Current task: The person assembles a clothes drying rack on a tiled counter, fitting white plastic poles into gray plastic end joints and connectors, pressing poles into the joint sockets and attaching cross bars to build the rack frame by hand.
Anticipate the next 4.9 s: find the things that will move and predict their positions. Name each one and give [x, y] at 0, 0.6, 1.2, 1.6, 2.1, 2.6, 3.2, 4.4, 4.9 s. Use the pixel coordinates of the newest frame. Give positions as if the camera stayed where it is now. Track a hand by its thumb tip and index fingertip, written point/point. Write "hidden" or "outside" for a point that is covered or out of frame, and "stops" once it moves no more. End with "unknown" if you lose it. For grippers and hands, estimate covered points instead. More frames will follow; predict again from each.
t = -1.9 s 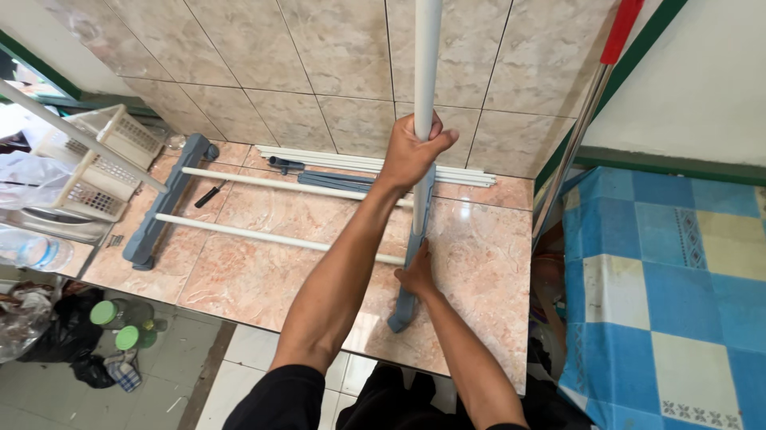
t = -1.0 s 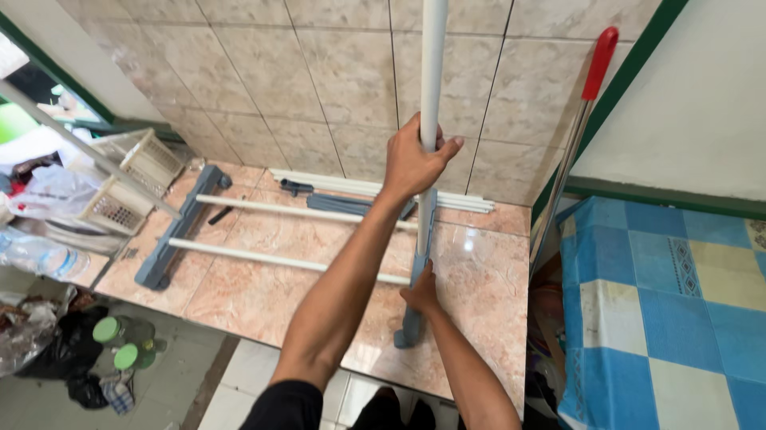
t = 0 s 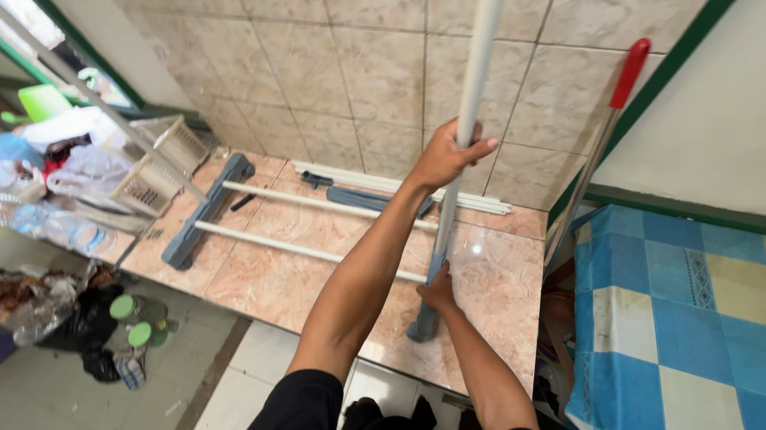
drying rack frame with white poles and gray feet: [317, 229] [311, 235] [282, 236] [275, 239] [271, 239] [275, 248] [261, 236] outside outside
left hand: [499, 144]/[479, 143] [344, 279]/[338, 270] [268, 276]/[269, 245] [257, 282]/[264, 250] [260, 266]/[263, 241] [265, 258]/[269, 252] [247, 266]/[245, 257] [110, 428]/[118, 408] outside/[128, 410]
right hand: [417, 285]/[451, 255] [419, 298]/[455, 270] [357, 304]/[369, 276] [360, 303]/[368, 286] [355, 294]/[373, 284] [354, 257]/[371, 238] [336, 242]/[353, 250] outside outside

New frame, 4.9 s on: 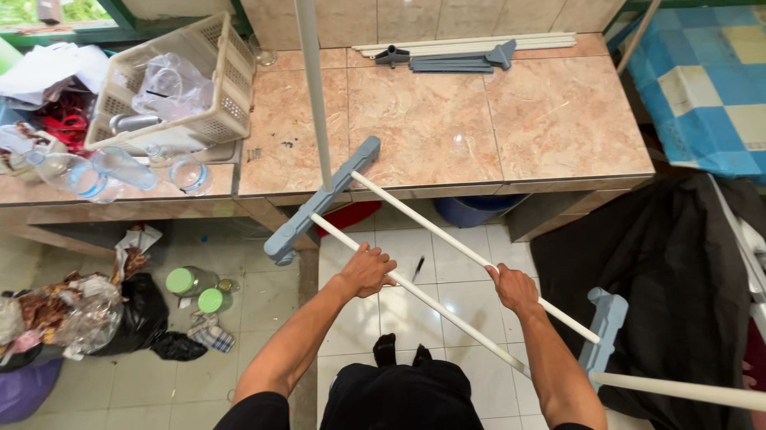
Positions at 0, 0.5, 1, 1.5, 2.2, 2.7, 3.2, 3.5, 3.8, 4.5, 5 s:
drying rack frame with white poles and gray feet: [440, 275] [451, 291] [487, 354] [487, 369] [462, 341] [457, 331] [455, 328] [449, 334] stops
left hand: [394, 286]/[387, 272] [404, 301]/[394, 289] [451, 381]/[441, 367] [453, 387]/[445, 379] [436, 349]/[432, 343] [436, 342]/[431, 336] [435, 339]/[429, 331] [442, 317]/[438, 303] [458, 316]/[454, 300] [348, 334]/[351, 327] [282, 364]/[290, 357]
right hand: [488, 270]/[501, 282] [498, 285]/[511, 298] [536, 348]/[548, 355] [522, 359]/[534, 363] [489, 331]/[494, 336] [484, 323]/[488, 326] [481, 319]/[487, 321] [476, 313]/[486, 301] [472, 324]/[481, 315] [429, 369]/[429, 364] [356, 357]/[357, 347]

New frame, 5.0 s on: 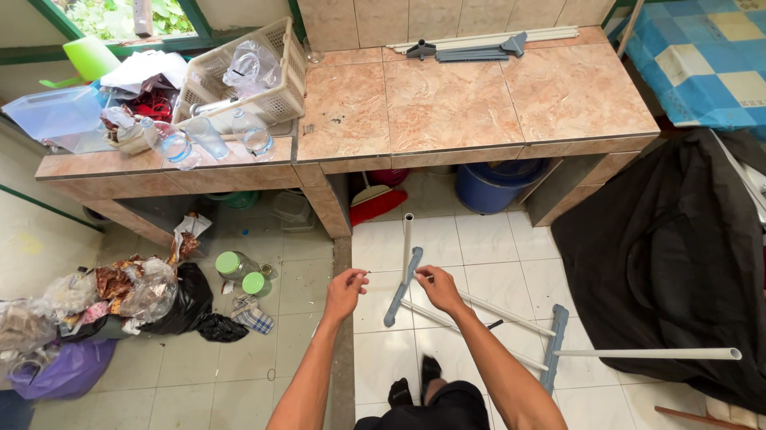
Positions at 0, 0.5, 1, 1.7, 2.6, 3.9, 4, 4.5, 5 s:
flat gray plastic bar: hidden hidden hidden hidden hidden [479, 35] [475, 37] [434, 40] [425, 49]
left hand: [361, 275]/[365, 273] [350, 232]/[354, 231] [349, 187]/[353, 188] [345, 104]/[350, 107] [396, 58]/[398, 63] [442, 59]/[445, 50] [439, 62]/[442, 56] [405, 65]/[408, 60] [394, 73]/[396, 74]
right hand: [418, 277]/[417, 272] [396, 231]/[395, 228] [398, 178]/[395, 180] [392, 111]/[390, 114] [434, 75]/[432, 79] [451, 66]/[452, 58] [447, 69]/[448, 62] [440, 75]/[445, 63] [437, 73]/[442, 67]

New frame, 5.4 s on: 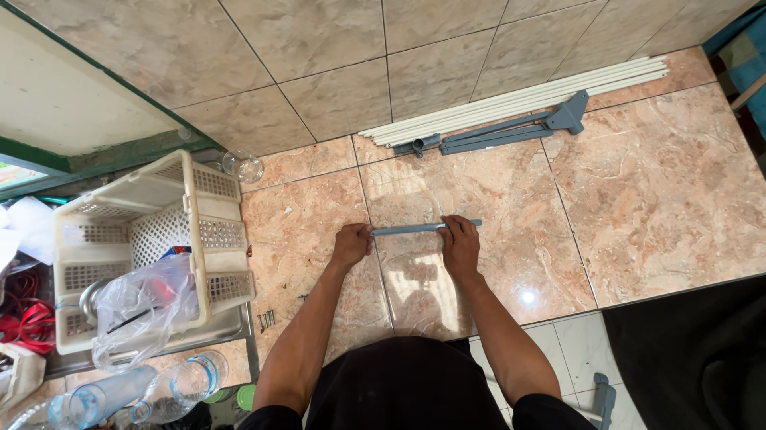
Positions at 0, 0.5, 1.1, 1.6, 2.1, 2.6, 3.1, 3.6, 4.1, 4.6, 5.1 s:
flat gray plastic bar: [419, 228] [422, 226] [433, 225] [436, 220] [432, 244] [432, 244] [432, 244] [431, 234] [436, 226] [416, 227] [416, 227]
gray triangular connector: [418, 146] [418, 146] [418, 146] [427, 143] [420, 208] [416, 243] [441, 238] [481, 254] [494, 258] [570, 223] [617, 193]
left hand: [371, 227]/[375, 236] [372, 230]/[376, 226] [401, 206]/[396, 188] [425, 149]/[429, 132] [397, 218]/[402, 207] [393, 261]/[398, 249] [414, 258]/[419, 253] [397, 257]/[402, 250] [401, 246]/[407, 240] [496, 197]/[498, 193] [580, 131]/[569, 110]
right hand: [443, 229]/[444, 219] [442, 230]/[446, 218] [444, 231]/[452, 215] [445, 226]/[454, 210] [438, 237]/[449, 211] [422, 267]/[428, 252] [455, 252]/[459, 245] [485, 261]/[501, 258] [497, 268]/[517, 267] [586, 228]/[601, 230] [651, 156]/[663, 142]

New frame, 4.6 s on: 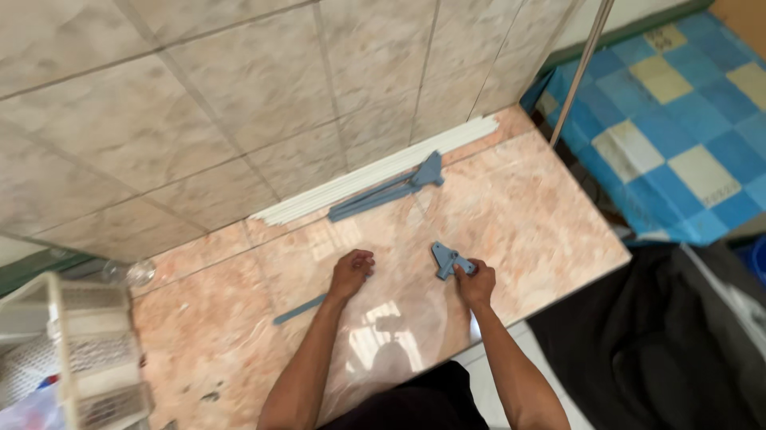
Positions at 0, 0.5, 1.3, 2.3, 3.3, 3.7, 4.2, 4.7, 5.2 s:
flat gray plastic bar: [305, 307] [305, 307] [305, 307] [305, 307] [324, 304] [319, 291] [283, 289] stops
gray triangular connector: [450, 260] [475, 227] stops
gray triangular connector: [429, 171] [429, 171] [414, 205] [322, 288] [252, 340] [266, 349] [268, 337] [259, 343] [259, 343]
left hand: [369, 260]/[372, 255] [424, 186]/[411, 171] [408, 206]/[405, 202] [294, 310]/[299, 309] [228, 331]/[224, 323] [245, 337]/[247, 333] [249, 317]/[251, 315] [277, 241]/[276, 224] [276, 237]/[275, 226]
right hand: [454, 265]/[468, 262] [485, 192]/[489, 179] [426, 214]/[433, 189] [332, 293]/[331, 281] [288, 319]/[301, 295] [302, 302]/[306, 293] [289, 303]/[283, 283] [344, 296]/[346, 284] [341, 295]/[349, 285]

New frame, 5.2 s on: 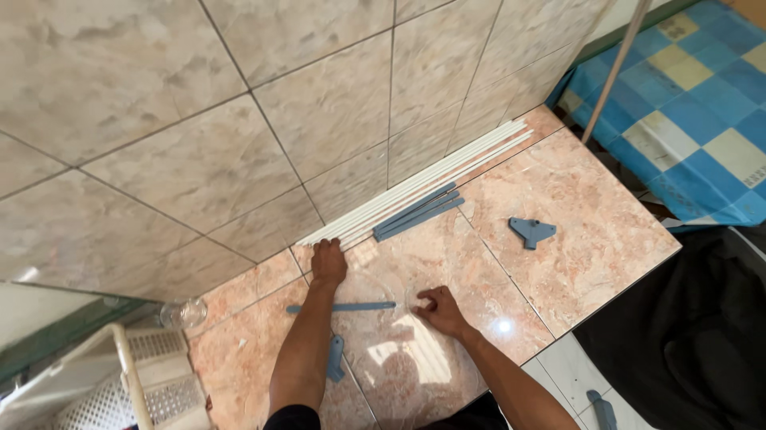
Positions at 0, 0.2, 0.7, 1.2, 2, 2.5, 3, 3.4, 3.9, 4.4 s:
thin white rod: [431, 191] [428, 190] [444, 232] [469, 258] [507, 260] [541, 238] [514, 177] [385, 255] [377, 302] [397, 278]
left hand: [340, 255]/[338, 244] [338, 255]/[333, 245] [335, 297]/[339, 293] [332, 332]/[336, 318] [509, 266]/[500, 273] [524, 271]/[519, 267] [463, 321]/[455, 318] [359, 380]/[356, 380] [367, 333]/[364, 329] [450, 303]/[451, 290]
right hand: [414, 309]/[420, 297] [414, 308]/[420, 296] [434, 274]/[429, 271] [516, 235]/[515, 231] [529, 234]/[526, 229] [572, 189]/[551, 190] [523, 133]/[487, 146] [378, 258]/[372, 274] [373, 310]/[380, 312] [387, 286]/[378, 278]

